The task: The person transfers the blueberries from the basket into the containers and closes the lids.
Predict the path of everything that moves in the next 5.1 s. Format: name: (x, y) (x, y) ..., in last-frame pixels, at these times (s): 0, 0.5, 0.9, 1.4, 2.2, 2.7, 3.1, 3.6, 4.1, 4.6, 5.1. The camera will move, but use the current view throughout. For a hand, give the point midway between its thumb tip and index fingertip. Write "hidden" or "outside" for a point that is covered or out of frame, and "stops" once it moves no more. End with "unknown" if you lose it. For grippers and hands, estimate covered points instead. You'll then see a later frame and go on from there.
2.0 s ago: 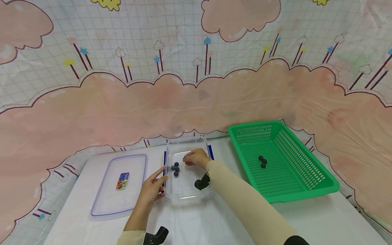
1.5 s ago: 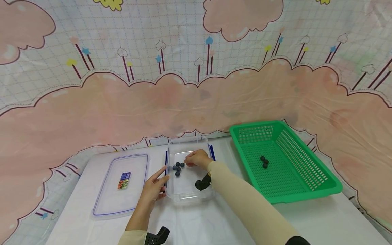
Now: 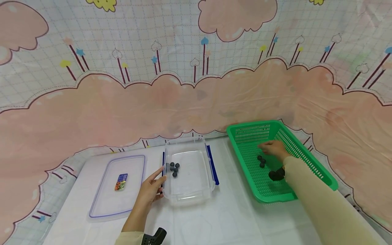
blueberry: (260, 157) (259, 158) (259, 158) (259, 157) (258, 157) (258, 153) (256, 149) (255, 145) (252, 145) (247, 146) (243, 146)
right hand: (255, 146) (255, 154) (254, 156) (253, 158) (254, 154) (254, 149) (252, 147) (251, 143) (248, 143) (242, 143) (238, 144)

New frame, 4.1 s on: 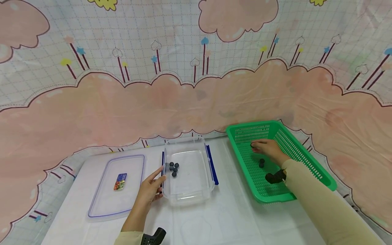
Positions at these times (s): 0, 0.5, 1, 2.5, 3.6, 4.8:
blueberry: (252, 145) (246, 146) (243, 146) (232, 148) (218, 146) (202, 151)
right hand: (248, 143) (241, 144) (238, 144) (227, 146) (214, 145) (198, 148)

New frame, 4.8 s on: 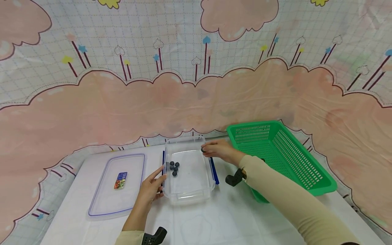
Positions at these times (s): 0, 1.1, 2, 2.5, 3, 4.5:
blueberry: (203, 150) (186, 154) (183, 161) (181, 166) stops
right hand: (199, 147) (182, 152) (178, 160) (177, 164) (197, 140) (257, 159)

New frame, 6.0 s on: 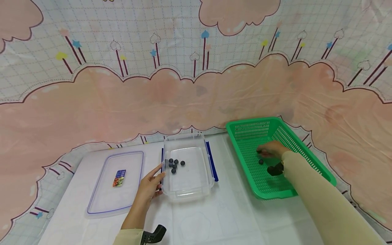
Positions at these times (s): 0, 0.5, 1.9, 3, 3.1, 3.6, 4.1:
blueberry: (259, 151) (256, 150) (243, 147) (236, 146) (234, 146) (229, 144) (220, 145)
right hand: (253, 149) (250, 147) (240, 145) (233, 145) (232, 145) (226, 144) (217, 144)

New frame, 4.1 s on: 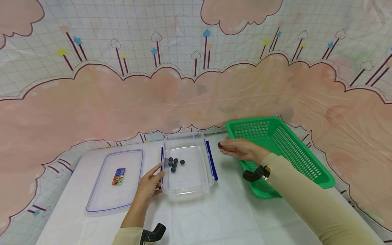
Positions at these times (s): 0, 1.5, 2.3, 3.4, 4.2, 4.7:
blueberry: (220, 145) (195, 150) (187, 151) (184, 162) (171, 184) (171, 184)
right hand: (217, 144) (191, 148) (182, 150) (178, 160) (184, 147) (247, 134)

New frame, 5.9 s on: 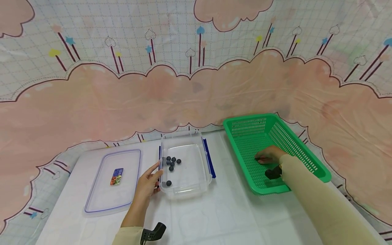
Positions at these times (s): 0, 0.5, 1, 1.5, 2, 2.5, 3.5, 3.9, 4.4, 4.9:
blueberry: (257, 158) (255, 156) (252, 154) (251, 152) (250, 151) (246, 148) (236, 143) (230, 144) (217, 145) (206, 148)
right hand: (253, 156) (251, 155) (248, 151) (247, 150) (246, 149) (242, 146) (233, 142) (227, 143) (214, 144) (203, 147)

